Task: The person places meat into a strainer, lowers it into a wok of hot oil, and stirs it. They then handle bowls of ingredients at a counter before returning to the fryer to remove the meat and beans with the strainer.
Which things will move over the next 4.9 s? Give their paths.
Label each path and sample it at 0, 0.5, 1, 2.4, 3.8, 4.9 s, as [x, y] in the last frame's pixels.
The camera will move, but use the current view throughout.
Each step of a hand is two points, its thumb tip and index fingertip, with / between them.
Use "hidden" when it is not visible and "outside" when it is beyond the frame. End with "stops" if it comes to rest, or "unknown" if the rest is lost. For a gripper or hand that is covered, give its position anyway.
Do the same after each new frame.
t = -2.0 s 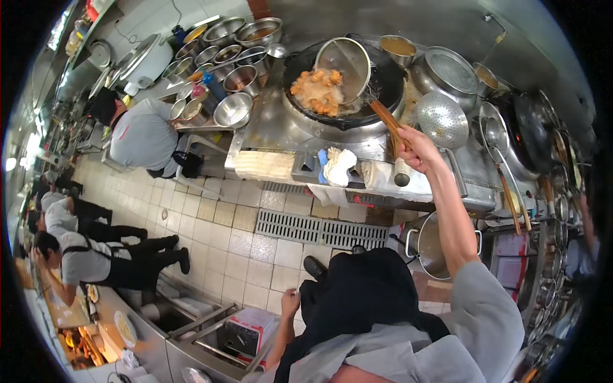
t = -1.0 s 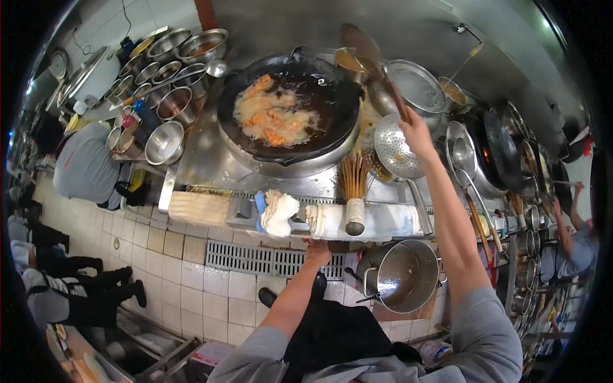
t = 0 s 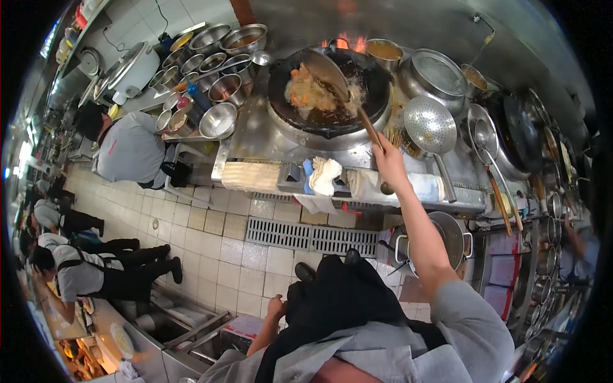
mesh strainer with wooden handle: [328, 77] [324, 59] [332, 98] [344, 92] [390, 60] [340, 83]
batch of meat pieces: [308, 92] [315, 93] [309, 98] [310, 98] [326, 99] [324, 105]
left hand: [288, 301]/[280, 297] [280, 311]/[274, 307] [283, 306]/[279, 306] [279, 307]/[277, 306] [278, 307]/[275, 305] [273, 303]/[270, 301]
right hand: [377, 147]/[380, 132] [366, 132]/[372, 117] [386, 171]/[387, 149] [370, 137]/[366, 141] [410, 138]/[417, 127] [404, 136]/[395, 118]

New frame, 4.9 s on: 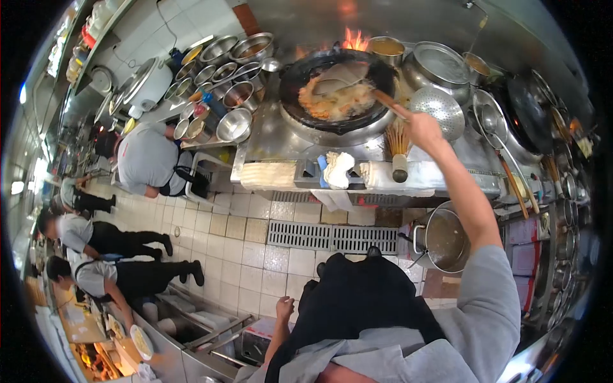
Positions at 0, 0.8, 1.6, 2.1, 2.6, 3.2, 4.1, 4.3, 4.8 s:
mesh strainer with wooden handle: [343, 79] [306, 104] [328, 81] [348, 103] [332, 73] [349, 95] [353, 64] [361, 64] [340, 89]
batch of meat pieces: [330, 100] [337, 93] [328, 103] [311, 102] [325, 93] [315, 96] [318, 95] [322, 94] [309, 102]
left hand: [294, 299]/[291, 297] [296, 290]/[293, 288] [303, 316]/[302, 315] [297, 294]/[294, 293] [293, 290]/[290, 287] [299, 309]/[299, 306] stops
right hand: [408, 122]/[398, 106] [380, 160]/[379, 143] [384, 126]/[377, 110] [438, 163]/[435, 141] [390, 147]/[392, 133] [377, 141]/[377, 145] [395, 125]/[391, 119] [387, 113]/[386, 113] [394, 131]/[395, 141]

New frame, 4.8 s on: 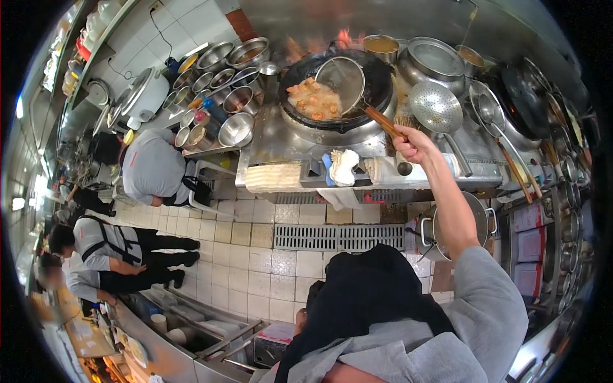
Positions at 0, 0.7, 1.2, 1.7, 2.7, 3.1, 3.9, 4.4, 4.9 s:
mesh strainer with wooden handle: [342, 86] [362, 76] [375, 62] [407, 51] [308, 87] [316, 75] [432, 112] [440, 121] [440, 121]
batch of meat pieces: [313, 100] [325, 99] [338, 94] stops
left hand: [309, 310]/[307, 307] [308, 306]/[307, 304] [308, 308]/[308, 305] [310, 310]/[310, 307] [311, 311]/[310, 311] [307, 309]/[306, 309] [307, 246]/[308, 257] [310, 280]/[310, 281] [307, 310]/[307, 311]
right hand: [396, 124]/[398, 134] [419, 142]/[416, 132] [421, 135]/[421, 123] [418, 120]/[424, 107] [372, 152]/[370, 135] [366, 139]/[369, 119] [427, 186]/[433, 178] [545, 328]/[504, 361] [567, 267]/[541, 315]

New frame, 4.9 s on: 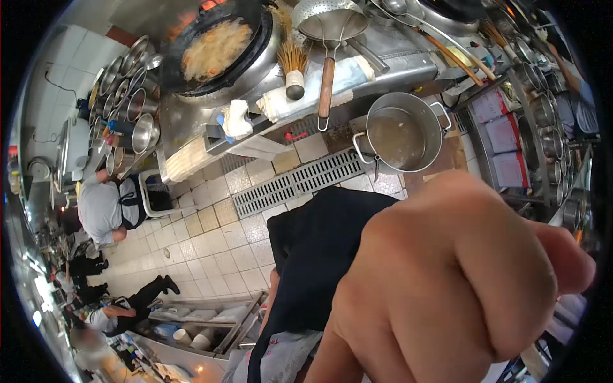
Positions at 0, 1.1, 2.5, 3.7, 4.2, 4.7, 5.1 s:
long white towel: [259, 148] [259, 148] [259, 148] [259, 148] [250, 149] [259, 176] [260, 171]
left hand: [279, 270]/[280, 271] [280, 277]/[281, 277] [281, 294]/[281, 292] [283, 292]/[282, 292] [279, 287]/[278, 285] [277, 210]/[273, 205] [283, 195]/[295, 195]
right hand: [587, 213]/[499, 333] [255, 192]/[259, 194] [299, 159]/[301, 136] [299, 160]/[303, 139] [260, 156]/[262, 147] [280, 204]/[281, 203] [286, 195]/[286, 202]

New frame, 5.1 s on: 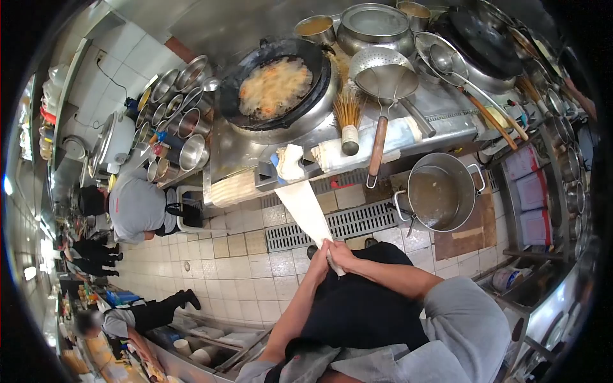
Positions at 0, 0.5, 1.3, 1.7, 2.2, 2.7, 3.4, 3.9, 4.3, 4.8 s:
mesh strainer with wooden handle: [387, 83] [387, 83] [304, 44] [298, 71] [272, 78] [291, 52] [251, 75] [275, 69] [288, 55] [295, 69]
long white towel: [307, 216] [300, 221] [298, 218] [302, 194] stops
batch of meat pieces: [275, 88] [275, 88] [275, 88] [260, 94] [238, 109] [234, 107] [236, 110] [238, 106] [240, 103] [227, 109]
left hand: [324, 241]/[335, 243] [303, 251]/[306, 254] [289, 266]/[288, 264] [297, 288]/[295, 287] [308, 310]/[308, 309] [302, 305]/[303, 304] [303, 303]/[305, 301] [312, 309]/[313, 309] [306, 300]/[307, 299] [307, 301]/[309, 301]
right hand: [327, 242]/[324, 248] [376, 186]/[375, 187] [318, 123]/[317, 121] [299, 121]/[299, 126] [299, 132]/[299, 130] [316, 104]/[314, 103] [294, 129]/[292, 116] [323, 100]/[319, 83] [345, 89]/[343, 76] [323, 102]/[323, 106]

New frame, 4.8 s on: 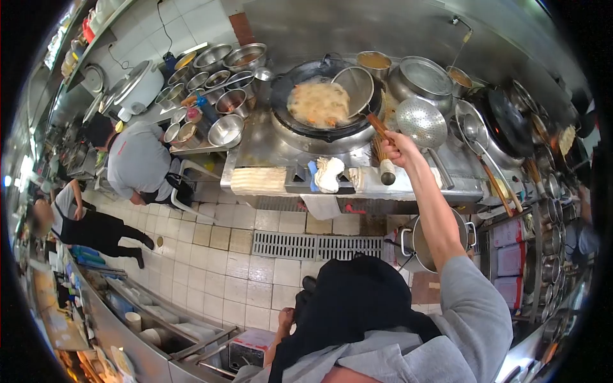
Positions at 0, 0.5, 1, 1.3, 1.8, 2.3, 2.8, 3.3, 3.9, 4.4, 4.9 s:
mesh strainer with wooden handle: [352, 93] [356, 95] [361, 76] [351, 78] [405, 68] [371, 81] [338, 87] [360, 89] [366, 92] [354, 79] [310, 94]
batch of meat pieces: [318, 103] [320, 105] [339, 97] [339, 97] [339, 97] [339, 97] [339, 97] [334, 96] [339, 95] [349, 93] [349, 93]
right hand: [387, 132]/[386, 136] [403, 145]/[403, 148] [395, 131]/[392, 126] [393, 143]/[389, 138] [410, 130]/[414, 120] [390, 141]/[390, 133] [370, 158]/[369, 148] [370, 138]/[373, 138] [392, 143]/[393, 145] [380, 142]/[380, 131] [352, 159]/[351, 146]

